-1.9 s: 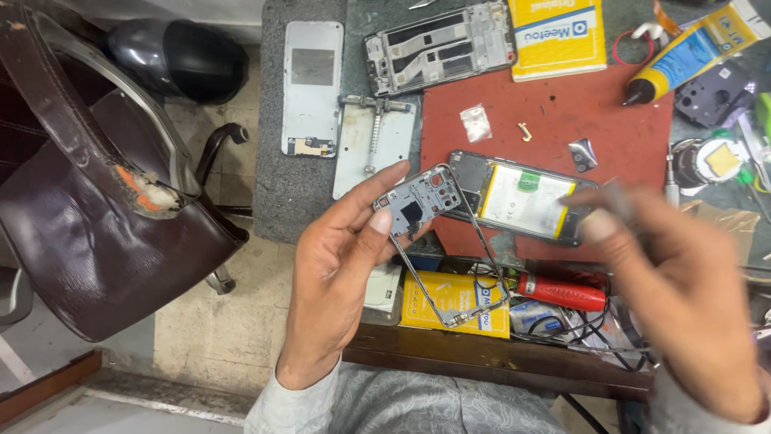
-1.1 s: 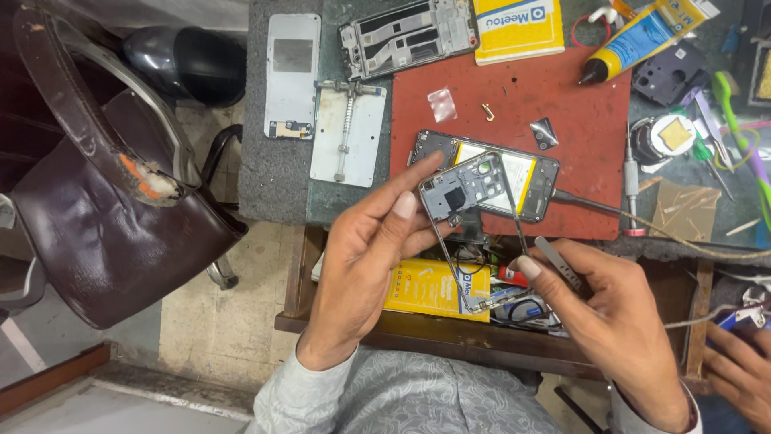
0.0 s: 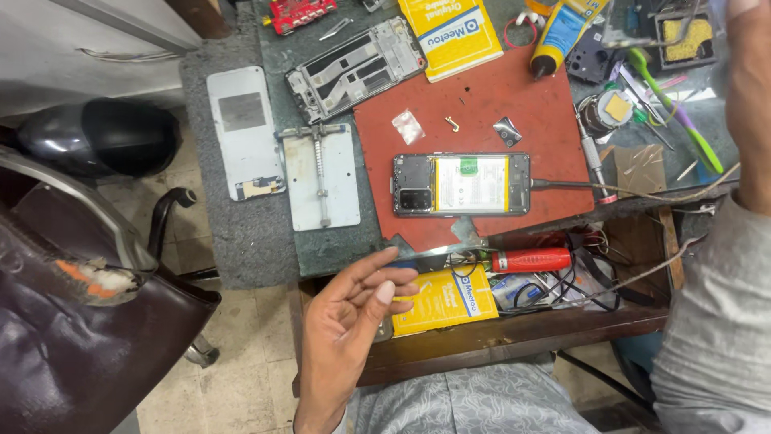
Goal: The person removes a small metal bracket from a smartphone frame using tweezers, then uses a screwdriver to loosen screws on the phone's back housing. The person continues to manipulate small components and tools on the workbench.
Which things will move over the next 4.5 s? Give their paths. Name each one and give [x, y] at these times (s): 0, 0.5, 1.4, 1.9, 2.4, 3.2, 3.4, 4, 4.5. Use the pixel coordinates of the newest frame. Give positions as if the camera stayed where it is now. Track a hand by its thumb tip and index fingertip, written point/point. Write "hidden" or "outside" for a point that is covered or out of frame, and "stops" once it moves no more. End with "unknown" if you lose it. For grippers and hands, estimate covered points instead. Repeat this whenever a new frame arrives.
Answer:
metal tweezers: [560, 176] [553, 94] [525, 97] stops
silver precision screwdriver with red cap: [593, 158] [590, 155] [585, 149] [589, 155] [598, 146] [631, 175] [589, 174] [472, 85] [462, 84]
left hand: [389, 289]/[393, 255] [405, 286]/[401, 257] [438, 262]/[444, 241] [624, 88]/[630, 83] [640, 82]/[649, 51] [542, 64]/[541, 56] [496, 65]/[517, 53] [339, 251]/[340, 227] [342, 249]/[343, 229]
right hand: [711, 17]/[694, 20] [541, 112]/[540, 90] [581, 164]/[600, 147] [591, 159]/[600, 143] [608, 158]/[616, 143] [649, 183]/[645, 166] [614, 179]/[595, 163] [491, 148]/[450, 141] [486, 165]/[462, 142]

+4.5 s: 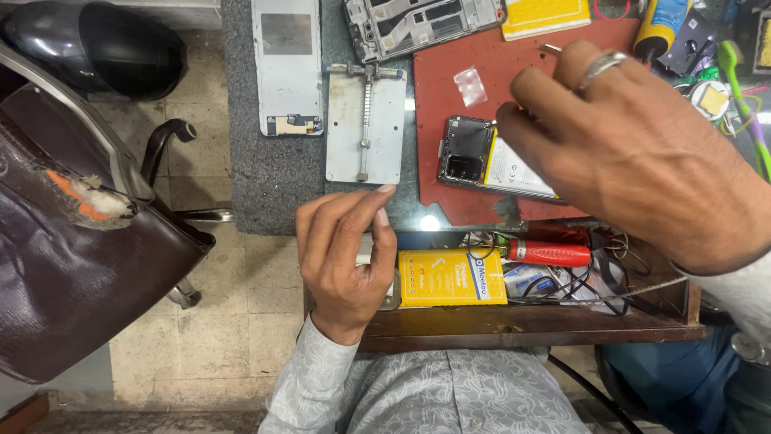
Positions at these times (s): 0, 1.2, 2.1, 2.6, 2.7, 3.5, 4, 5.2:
silver precision screwdriver with red cap: [551, 49] hidden hidden [575, 119] [633, 121] [615, 157] [554, 207] [548, 185]
left hand: [377, 212]/[387, 189] [388, 211]/[400, 186] [392, 209]/[405, 184] [390, 216]/[402, 191] [390, 216]/[401, 191] [422, 210]/[425, 192] [425, 202]/[424, 178] [424, 214]/[425, 178]
right hand: [559, 145]/[537, 115] [553, 131]/[508, 91] [552, 138]/[507, 94] [621, 125]/[590, 107] [640, 124]/[634, 110] [628, 166]/[622, 151] [545, 218]/[518, 184] [538, 193]/[495, 175]

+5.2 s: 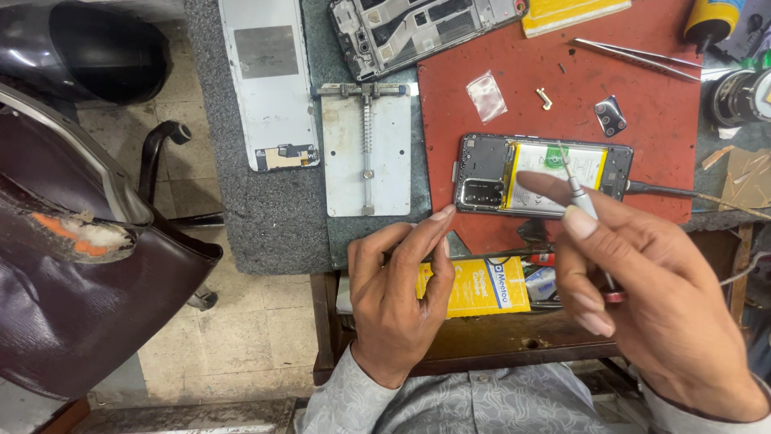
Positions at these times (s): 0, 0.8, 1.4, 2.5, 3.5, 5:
silver precision screwdriver with red cap: [585, 207] [569, 209] [572, 197] [549, 180] [602, 194] [546, 261]
left hand: [442, 241]/[443, 209] [444, 243]/[445, 211] [442, 242]/[444, 213] [435, 236]/[435, 218] [462, 247]/[450, 211] [508, 189]/[533, 177]
right hand: [576, 221]/[521, 191] [567, 216]/[523, 196] [572, 204]/[518, 199] [622, 197]/[569, 177] [609, 200]/[603, 180] [549, 239]/[549, 195]

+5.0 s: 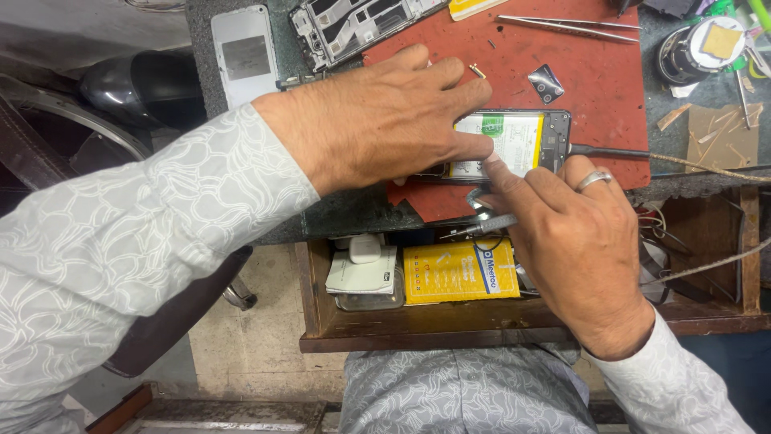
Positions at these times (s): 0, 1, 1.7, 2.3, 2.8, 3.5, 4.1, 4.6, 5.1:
silver precision screwdriver with red cap: [494, 224] [518, 176] [500, 172] [500, 169] [499, 168] [499, 168] [503, 171] [518, 143] [497, 139]
left hand: [446, 155]/[472, 143] [436, 150]/[473, 138] [440, 146]/[473, 137] [446, 150]/[471, 138] [434, 144]/[473, 134] [436, 144]/[475, 134] [389, 200]/[441, 113] [371, 191]/[355, 191] [385, 212]/[379, 203]
right hand: [499, 205]/[488, 158] [514, 188]/[487, 163] [510, 173]/[514, 163] [507, 173]/[512, 165] [500, 174]/[507, 164] [504, 174]/[509, 164] [526, 180]/[513, 164] [552, 150]/[531, 137] [537, 140]/[499, 126]

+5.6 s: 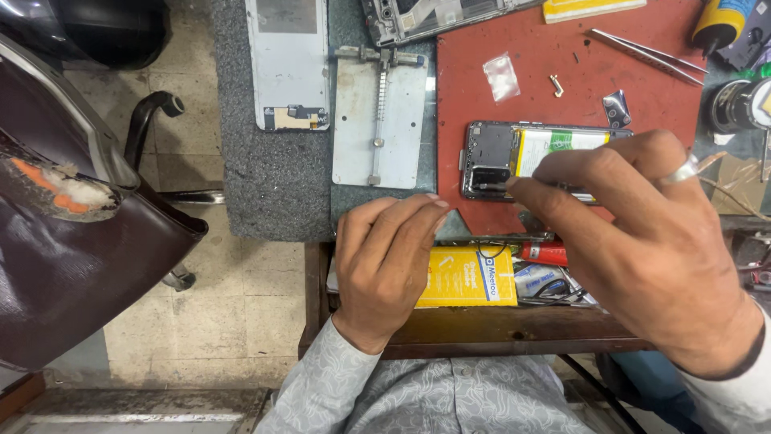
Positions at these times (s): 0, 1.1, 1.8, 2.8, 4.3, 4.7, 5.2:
silver precision screwdriver with red cap: [512, 184] hidden hidden [528, 228] hidden hidden hidden
left hand: [440, 218]/[438, 203] [447, 236]/[445, 223] [447, 235]/[441, 224] [458, 230]/[462, 219] [432, 216]/[447, 170] stops
right hand: [584, 216]/[522, 183] [545, 206]/[509, 166] [534, 227]/[495, 185] [590, 232]/[543, 214] [568, 137]/[555, 109] [560, 151]/[510, 107] [537, 132]/[536, 104]

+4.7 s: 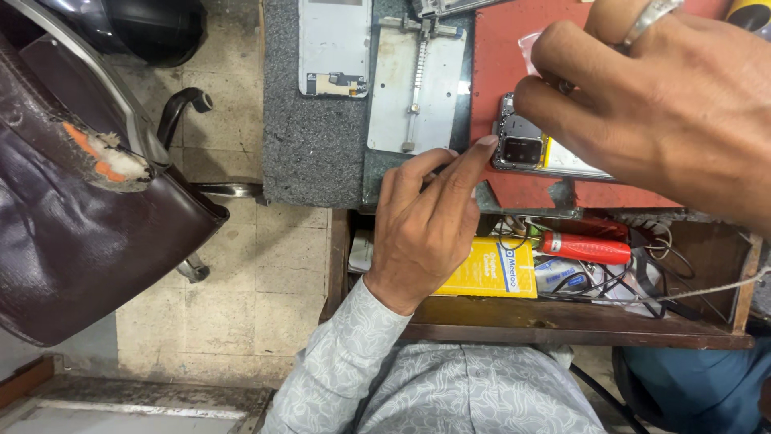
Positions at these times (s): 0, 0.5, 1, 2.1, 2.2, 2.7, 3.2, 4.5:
left hand: [463, 191]/[484, 137] [462, 190]/[484, 137] [461, 192]/[482, 140] [481, 187]/[478, 168] [485, 187]/[475, 174] [489, 189]/[475, 177] [488, 188]/[474, 180] [486, 189]/[476, 172]
right hand: [596, 123]/[548, 80] [573, 105]/[573, 77] [581, 125]/[553, 92] [586, 125]/[532, 81] [591, 128]/[537, 84] [592, 109]/[554, 70] [616, 98]/[591, 72] [584, 118]/[554, 65]

